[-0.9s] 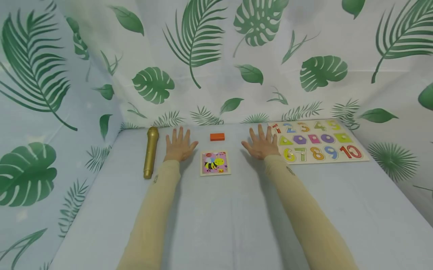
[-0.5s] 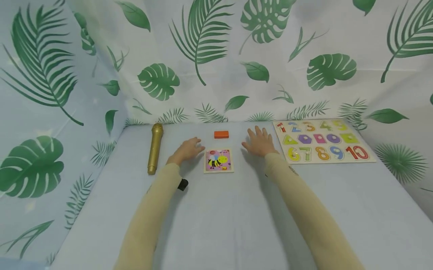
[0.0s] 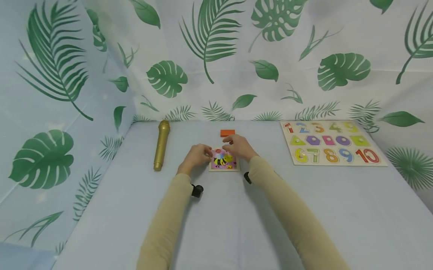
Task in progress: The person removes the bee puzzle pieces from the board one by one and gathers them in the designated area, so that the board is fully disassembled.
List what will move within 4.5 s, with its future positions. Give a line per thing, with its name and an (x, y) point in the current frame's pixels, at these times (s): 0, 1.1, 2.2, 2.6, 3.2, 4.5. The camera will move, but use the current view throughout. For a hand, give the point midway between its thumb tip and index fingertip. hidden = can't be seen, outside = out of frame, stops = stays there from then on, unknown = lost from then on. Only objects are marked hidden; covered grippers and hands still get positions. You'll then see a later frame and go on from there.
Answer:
pink puzzle piece with red spot: (216, 152) (216, 151) (215, 151) (215, 151) (224, 144) (252, 141)
right hand: (231, 145) (222, 151) (221, 153) (221, 152) (230, 143) (260, 141)

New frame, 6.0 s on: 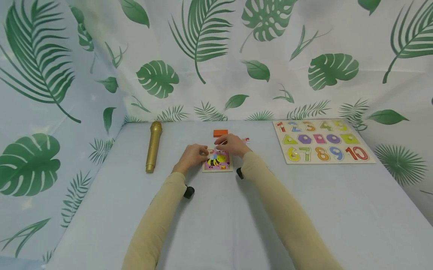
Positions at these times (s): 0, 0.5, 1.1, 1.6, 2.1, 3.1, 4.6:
pink puzzle piece with wing tip: (217, 152) (215, 153) (214, 153) (214, 152) (214, 152) (225, 143) (255, 139)
right hand: (223, 146) (219, 152) (219, 153) (218, 152) (219, 152) (230, 143) (261, 141)

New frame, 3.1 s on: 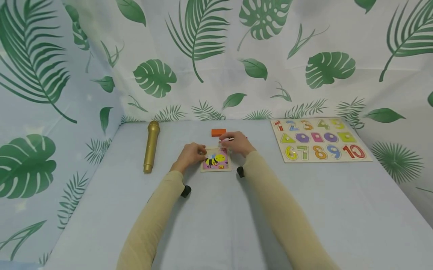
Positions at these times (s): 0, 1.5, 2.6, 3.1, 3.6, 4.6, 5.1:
pink puzzle piece with wing tip: (223, 143) (253, 138) stops
right hand: (228, 142) (259, 140) (256, 138) (233, 144) (228, 152) stops

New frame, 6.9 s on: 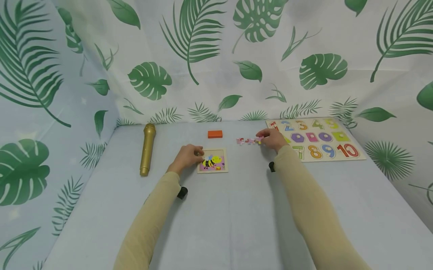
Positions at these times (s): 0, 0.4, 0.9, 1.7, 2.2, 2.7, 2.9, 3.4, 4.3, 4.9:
right hand: (266, 139) (270, 141) (270, 142) (269, 140) (232, 141) (212, 157) stops

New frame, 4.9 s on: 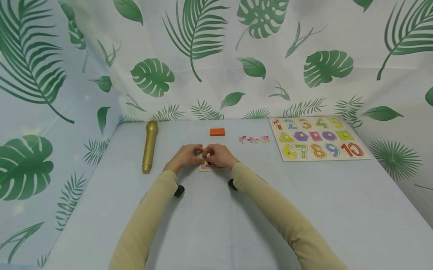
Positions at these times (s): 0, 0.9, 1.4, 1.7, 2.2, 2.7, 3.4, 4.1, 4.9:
bee tail puzzle piece: (206, 158) (236, 148) (242, 147) stops
right hand: (213, 158) (242, 148) (249, 148) (249, 148) (249, 147) (247, 145) (220, 154) (218, 156) (218, 157)

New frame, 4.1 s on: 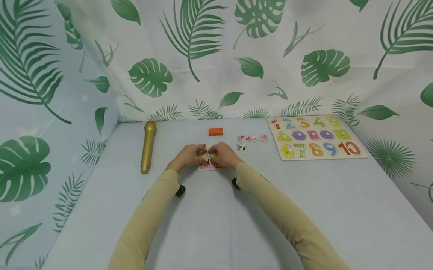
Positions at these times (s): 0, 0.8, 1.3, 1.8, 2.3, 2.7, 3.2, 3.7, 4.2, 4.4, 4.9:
striped bee body puzzle piece: (211, 159) (212, 158) (212, 155) (226, 147) (255, 147) stops
right hand: (217, 156) (217, 157) (216, 157) (230, 147) (259, 145) (259, 146) (258, 146) (257, 147) (258, 147) (258, 147) (249, 143)

